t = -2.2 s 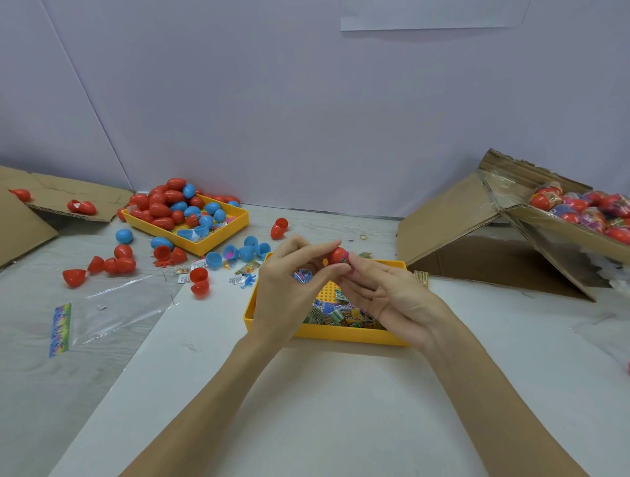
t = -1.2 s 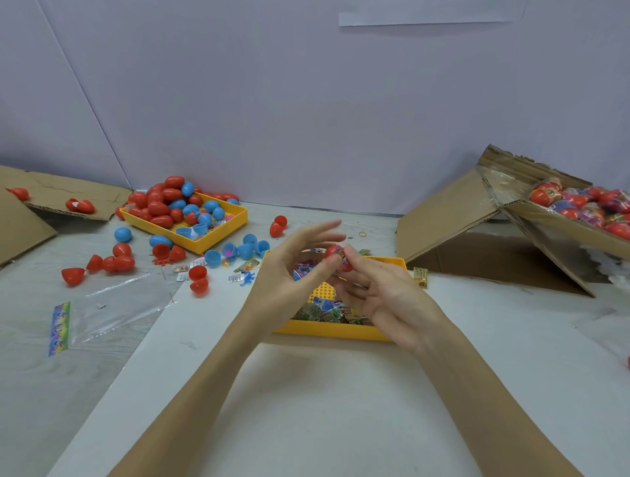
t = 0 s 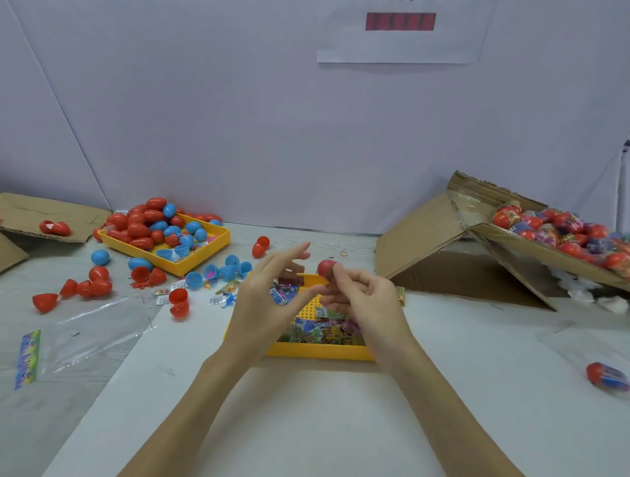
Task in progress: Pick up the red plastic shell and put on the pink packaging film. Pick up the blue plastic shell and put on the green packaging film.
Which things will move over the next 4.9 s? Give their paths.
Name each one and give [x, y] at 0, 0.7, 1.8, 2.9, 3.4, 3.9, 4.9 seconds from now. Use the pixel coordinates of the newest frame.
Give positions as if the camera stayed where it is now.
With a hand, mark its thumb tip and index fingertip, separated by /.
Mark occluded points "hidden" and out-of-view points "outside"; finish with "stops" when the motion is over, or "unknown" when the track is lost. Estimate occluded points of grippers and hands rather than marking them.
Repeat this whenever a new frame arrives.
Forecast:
red plastic egg with pink film: [328, 269] [496, 199] stops
blue plastic egg: hidden hidden hidden [324, 279] [326, 279] [320, 280] [292, 281]
left hand: [320, 286]/[308, 244] [270, 283]/[258, 271] [187, 243]/[180, 228] [320, 266]/[326, 281] [329, 280]/[321, 270] [323, 272]/[320, 267] [280, 273]/[301, 270]
right hand: [340, 264]/[329, 274] [343, 272]/[326, 286] [335, 277]/[320, 293] [318, 296]/[323, 268] [323, 293]/[328, 274] [316, 287]/[326, 288] [332, 282]/[332, 285]

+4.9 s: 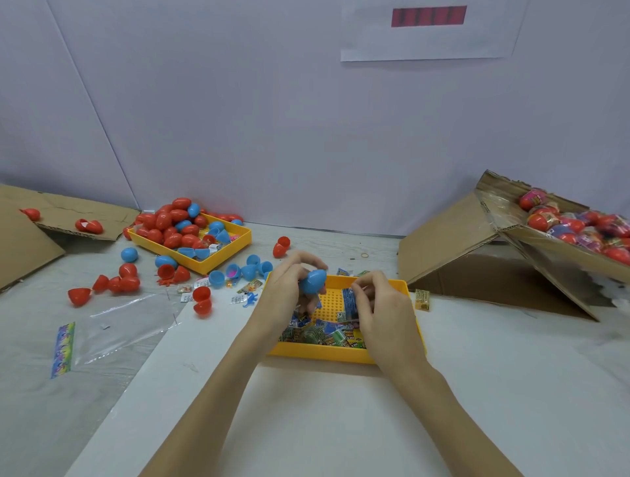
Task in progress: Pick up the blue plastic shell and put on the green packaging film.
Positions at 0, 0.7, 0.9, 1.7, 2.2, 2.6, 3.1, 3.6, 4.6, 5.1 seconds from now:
blue plastic egg: [313, 282] [318, 291] [313, 285] [313, 280] [346, 294] [345, 286] [342, 284] [342, 284] [340, 283] [337, 280]
green packaging film: hidden [350, 289] [345, 281] [349, 289] [359, 281] [357, 279] [355, 282] [362, 284] [366, 283] [361, 287]
left hand: [301, 273]/[322, 271] [347, 291]/[342, 287] [341, 283]/[338, 281] [328, 288]/[334, 265] [349, 299]/[352, 281] [349, 286]/[351, 274] [345, 281]/[350, 274] [344, 281]/[345, 274] [342, 280]/[343, 272] [335, 275]/[341, 268]
right hand: [354, 284]/[354, 287] [354, 287]/[350, 285] [372, 273]/[356, 275] [357, 283]/[351, 275] [365, 277]/[368, 275] [364, 273]/[361, 279] [359, 281]/[356, 276] [371, 270]/[361, 277] [378, 270]/[366, 280] [370, 274]/[361, 289]

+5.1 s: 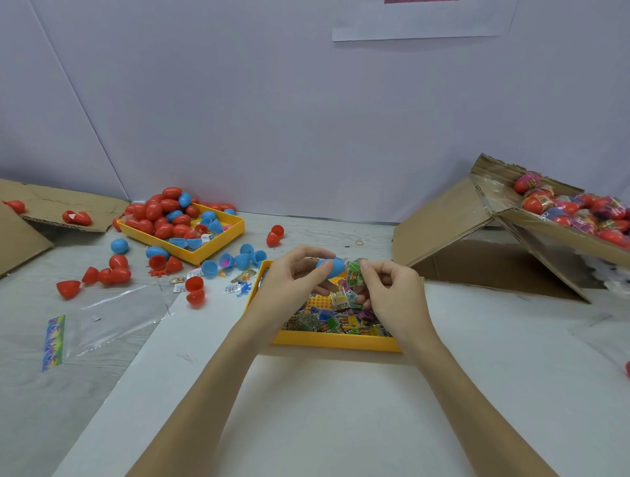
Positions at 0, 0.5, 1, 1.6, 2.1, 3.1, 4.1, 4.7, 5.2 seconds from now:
blue plastic egg: [331, 267] [326, 273] [332, 265] [334, 268] [335, 266] [345, 259] [338, 271] [350, 263] [345, 263]
green packaging film: [355, 273] [341, 269] [353, 267] [346, 264] [346, 262] [354, 269] [346, 270] [355, 263] [351, 262]
left hand: [329, 262]/[335, 255] [340, 271]/[339, 261] [333, 266]/[343, 248] [337, 269]/[338, 259] [335, 264]/[338, 247] [346, 268]/[339, 243] [341, 282]/[342, 235] [341, 276]/[338, 252] [344, 278]/[340, 239]
right hand: [364, 260]/[355, 275] [347, 263]/[343, 271] [360, 258]/[352, 266] [349, 268]/[350, 259] [350, 269]/[351, 253] [360, 253]/[340, 259] [334, 275]/[337, 260] [343, 268]/[346, 255] [342, 270]/[345, 252]

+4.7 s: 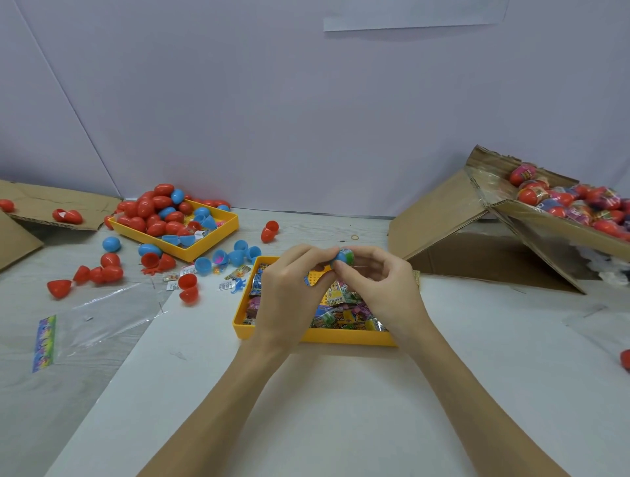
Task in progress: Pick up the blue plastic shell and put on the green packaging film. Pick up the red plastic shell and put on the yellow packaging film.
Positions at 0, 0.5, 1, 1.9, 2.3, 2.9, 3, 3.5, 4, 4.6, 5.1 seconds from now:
blue plastic egg: [344, 258] [339, 258] [343, 258] [516, 191] stops
green packaging film: [348, 258] [345, 257] [347, 259] [453, 214] [511, 189] stops
red plastic egg shell: hidden hidden hidden hidden hidden [189, 224] [191, 224] [205, 215] [331, 275] [333, 284] [338, 279]
left hand: [335, 271]/[332, 247] [338, 273]/[334, 233] [334, 276]/[332, 246] [355, 273]/[343, 237] [303, 247]/[302, 235] [188, 231]/[194, 219] [187, 232]/[193, 220] [212, 224]/[207, 201] [321, 291]/[322, 255] [329, 301]/[330, 270] [179, 239]/[187, 232]
right hand: [337, 263]/[340, 250] [336, 265]/[339, 247] [335, 266]/[341, 248] [498, 172]/[454, 153] [351, 262]/[334, 275] [351, 264]/[334, 275] [351, 264]/[334, 275] [350, 264]/[333, 271] [346, 260]/[332, 258] [328, 279]/[324, 271] [334, 277]/[332, 267]

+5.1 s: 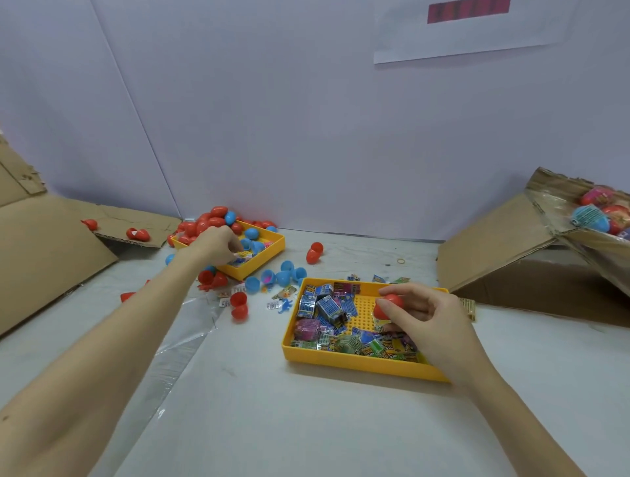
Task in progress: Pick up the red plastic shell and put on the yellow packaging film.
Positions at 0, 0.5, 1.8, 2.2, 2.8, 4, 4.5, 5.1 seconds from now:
small toy packet: [242, 256] [247, 256] [381, 297] [382, 303] [379, 307] [380, 294] [383, 305] [383, 309]
left hand: [231, 258]/[238, 252] [246, 248]/[253, 247] [371, 294]/[381, 293] [363, 313]/[381, 303] [380, 304]/[384, 294] [367, 310]/[375, 307] [361, 309]/[384, 296] [381, 310]/[390, 271]
right hand: [383, 304]/[381, 293] [384, 302]/[381, 294] [397, 288]/[385, 287] [388, 296]/[383, 291] [385, 301]/[384, 301] [391, 290]/[387, 285] stops

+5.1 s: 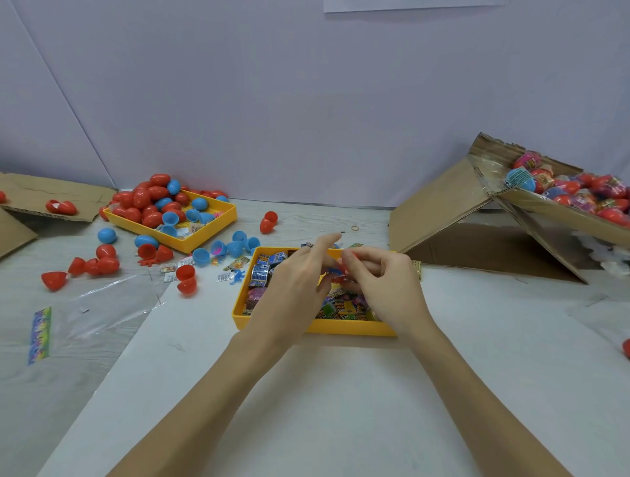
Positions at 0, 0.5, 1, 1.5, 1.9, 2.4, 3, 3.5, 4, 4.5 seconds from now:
red plastic egg shell: [340, 269] [339, 270] [338, 264] [337, 266] [340, 263] [339, 259] [337, 251] [341, 252] [340, 240] [339, 247]
small toy packet: [335, 272] [333, 266] [342, 262] [335, 265] [338, 263] hidden hidden hidden hidden hidden
left hand: [333, 274]/[341, 234] [330, 271]/[337, 258] [345, 271]/[329, 223] [340, 267]/[326, 231] [338, 264]/[316, 223] [340, 258]/[330, 246] [342, 262]/[330, 233] [337, 264]/[330, 231] [349, 255]/[341, 223] [339, 259]/[343, 226]
right hand: [345, 251]/[339, 251] [344, 254]/[337, 252] [349, 249]/[341, 248] [345, 252]/[337, 254] [347, 250]/[337, 251] [349, 248]/[339, 246] [350, 241]/[339, 234] [355, 242]/[338, 235] [354, 235]/[338, 227] [355, 235]/[319, 232]

